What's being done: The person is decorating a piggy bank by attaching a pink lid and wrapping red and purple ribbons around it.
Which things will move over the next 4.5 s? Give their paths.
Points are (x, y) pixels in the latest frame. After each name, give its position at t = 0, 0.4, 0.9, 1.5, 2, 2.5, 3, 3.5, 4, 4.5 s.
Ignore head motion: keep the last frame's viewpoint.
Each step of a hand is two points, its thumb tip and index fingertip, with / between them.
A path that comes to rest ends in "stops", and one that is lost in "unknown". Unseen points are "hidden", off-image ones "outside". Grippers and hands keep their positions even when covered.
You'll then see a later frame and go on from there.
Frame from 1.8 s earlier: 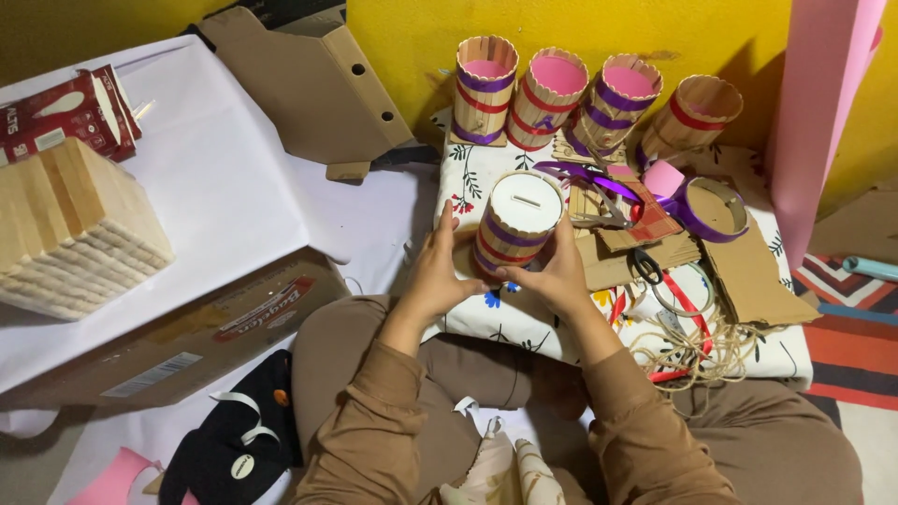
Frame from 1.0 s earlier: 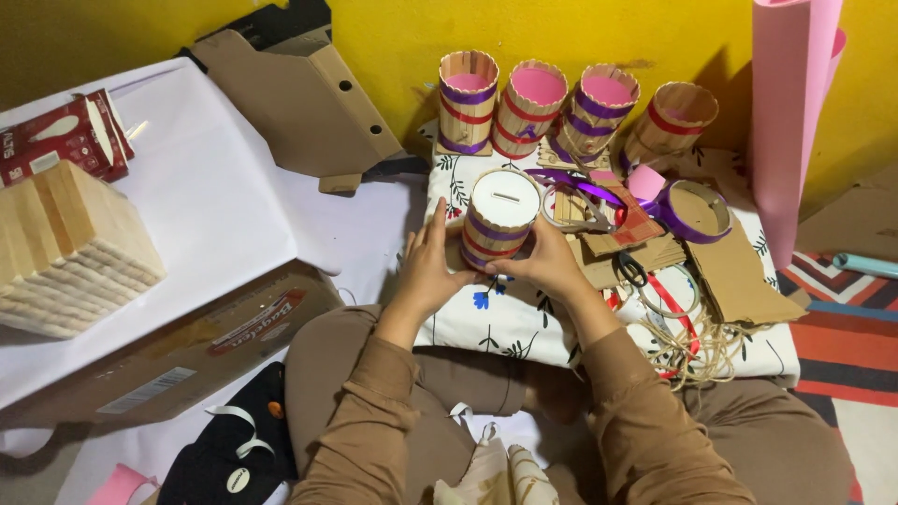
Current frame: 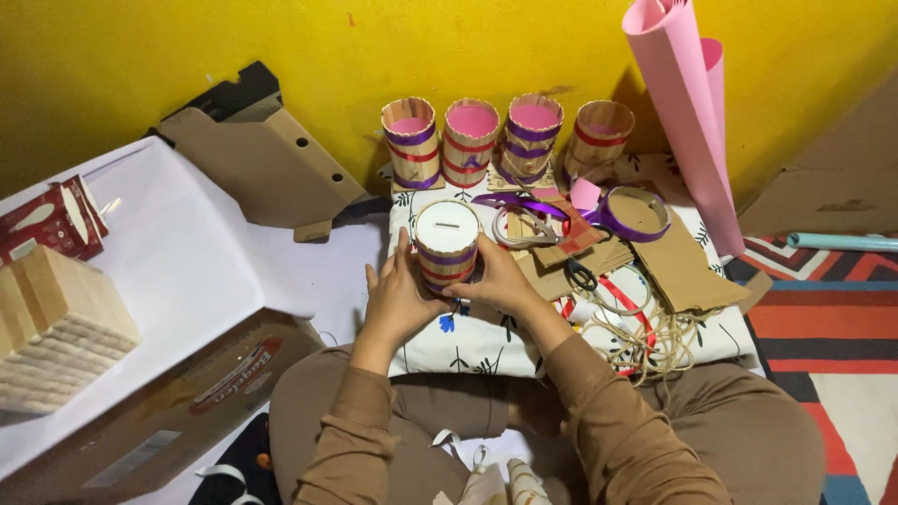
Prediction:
ribbon-wrapped stick piggy bank: (446, 245) (449, 241) (427, 225) (415, 276) (414, 265) stops
round cardboard disc: (421, 277) (420, 277) (419, 275) (319, 308) (362, 331) (514, 346) (509, 342) (506, 330) (504, 319) (500, 329)
white tape roll: (522, 227) (522, 227) (522, 227) (522, 227) (522, 227) (522, 227) (522, 227) (519, 216) (518, 208) (553, 197)
left hand: (456, 310)/(402, 228) (458, 304)/(404, 229) (437, 298)/(364, 243) (335, 331)/(280, 283) (378, 353)/(336, 302) (507, 370)/(520, 321) (526, 375)/(521, 331) (528, 375)/(521, 356) (518, 371)/(518, 351) (485, 285)/(482, 257)
right hand: (446, 293)/(456, 243) (448, 294)/(459, 245) (449, 249)/(453, 240) (473, 278)/(425, 267) (483, 285)/(408, 280) (593, 362)/(593, 342) (572, 367)/(574, 352) (501, 256)/(505, 257) (541, 202)/(542, 185) (588, 175)/(580, 165)

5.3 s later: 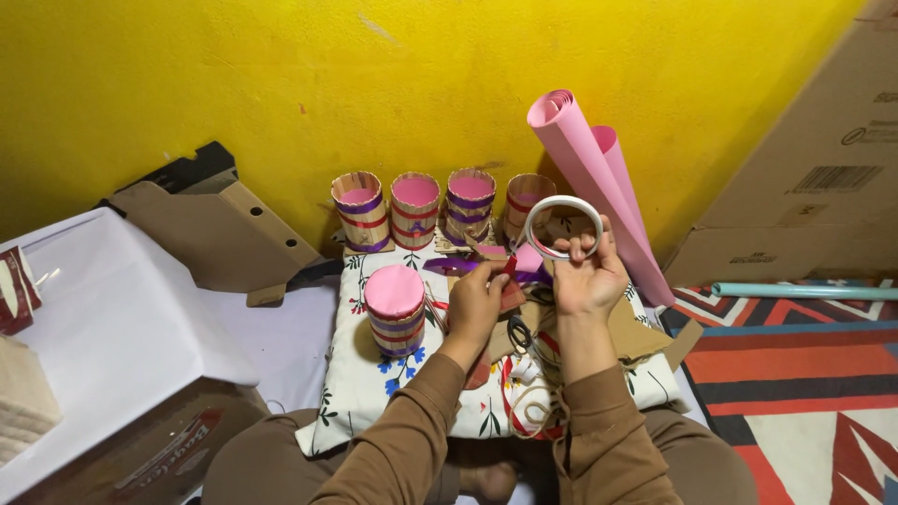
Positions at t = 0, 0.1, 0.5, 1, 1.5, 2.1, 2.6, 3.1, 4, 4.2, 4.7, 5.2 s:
white tape roll: (564, 227) (573, 228) (575, 237) (575, 243) (589, 237) (596, 245) (642, 219) (573, 329) (498, 272) (503, 259) (510, 267) (504, 281)
short red ribbon: (509, 267) (514, 268) (522, 282) (526, 283) (527, 277) (510, 275) (508, 277) (462, 293) stops
left hand: (508, 277)/(505, 270) (511, 280)/(507, 278) (513, 295)/(512, 298) (516, 304)/(513, 309) (539, 292)/(515, 268) (522, 295)/(518, 291) (528, 310)/(512, 291) (504, 370)/(523, 371) (373, 283)/(373, 278) (375, 276)/(368, 262) (363, 272)/(333, 256) (402, 311)/(387, 286)
right hand: (604, 236)/(602, 220) (613, 238)/(612, 220) (615, 248)/(613, 233) (617, 253)/(615, 239) (638, 243)/(633, 225) (644, 259)/(643, 242) (702, 231)/(700, 212) (625, 299)/(620, 298) (558, 252)/(536, 257) (551, 240)/(534, 242) (538, 247)/(536, 251) (511, 319)/(513, 306)

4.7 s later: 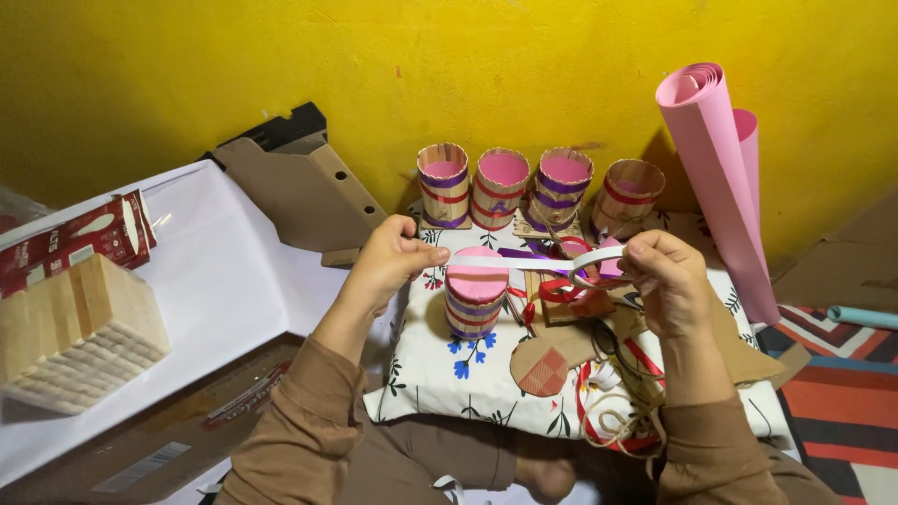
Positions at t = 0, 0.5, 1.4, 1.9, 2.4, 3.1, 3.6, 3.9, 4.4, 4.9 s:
white tape roll: (606, 265) (602, 283) (547, 382) (490, 400) (611, 313) (612, 262) (612, 263) (612, 256) (615, 248) (618, 250)
left hand: (447, 252)/(417, 231) (486, 298)/(474, 270) (430, 306)/(421, 295) (463, 326)/(459, 298) (444, 257)/(412, 227) (454, 260)/(424, 229) (452, 262)/(424, 230) (450, 263)/(423, 231) stops
right hand: (636, 246)/(632, 250) (594, 319)/(598, 306) (551, 411)/(563, 402) (495, 405)/(472, 397) (564, 277)/(570, 291) (586, 269)/(565, 272) (592, 268)/(570, 276) (575, 270)/(563, 264) (553, 290)/(564, 263) (567, 271)/(570, 270)

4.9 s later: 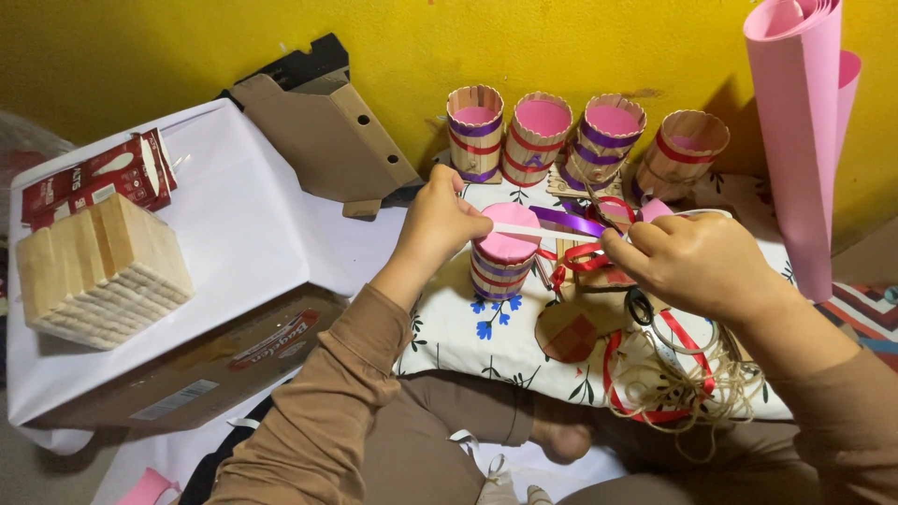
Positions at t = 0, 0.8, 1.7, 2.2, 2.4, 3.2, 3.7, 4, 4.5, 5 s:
left hand: (481, 228)/(461, 194) (503, 233)/(488, 211) (521, 235)/(482, 208) (533, 243)/(476, 186) (532, 248)/(479, 186) (529, 243)/(499, 212) (534, 248)/(495, 198) (537, 245)/(496, 196) (532, 242)/(495, 196) (561, 225)/(579, 138)
right hand: (620, 242)/(624, 241) (632, 236)/(632, 239) (617, 249)/(628, 243) (611, 253)/(615, 240) (607, 257)/(608, 241) (610, 257)/(609, 243) (607, 213)/(619, 213) (596, 213)/(617, 209) (592, 261)/(625, 216) (594, 205)/(578, 173)

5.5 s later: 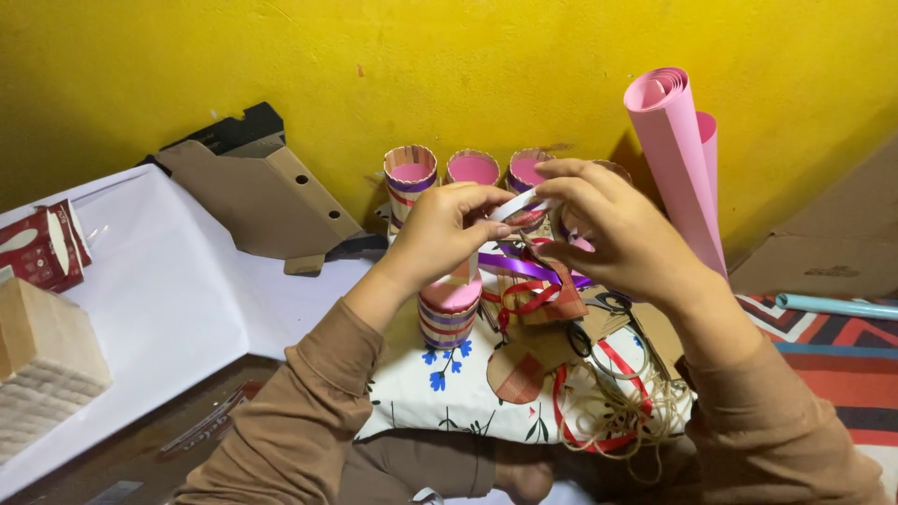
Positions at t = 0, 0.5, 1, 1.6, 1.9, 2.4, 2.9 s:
white tape roll: (522, 208) (503, 206) (502, 201) (509, 206) stops
black-handled scissors: (578, 338) (582, 348) (627, 334) (505, 331) (496, 323) (494, 326) (500, 330)
left hand: (502, 233)/(514, 196) (485, 236)/(485, 207) (483, 232)/(481, 205) (490, 239)/(490, 211) stops
right hand: (543, 246)/(542, 198) (592, 349)/(604, 321) (652, 365)/(653, 338) (520, 391)/(540, 352) (506, 374)/(526, 335) (504, 371)/(521, 340) (511, 374)/(522, 347)

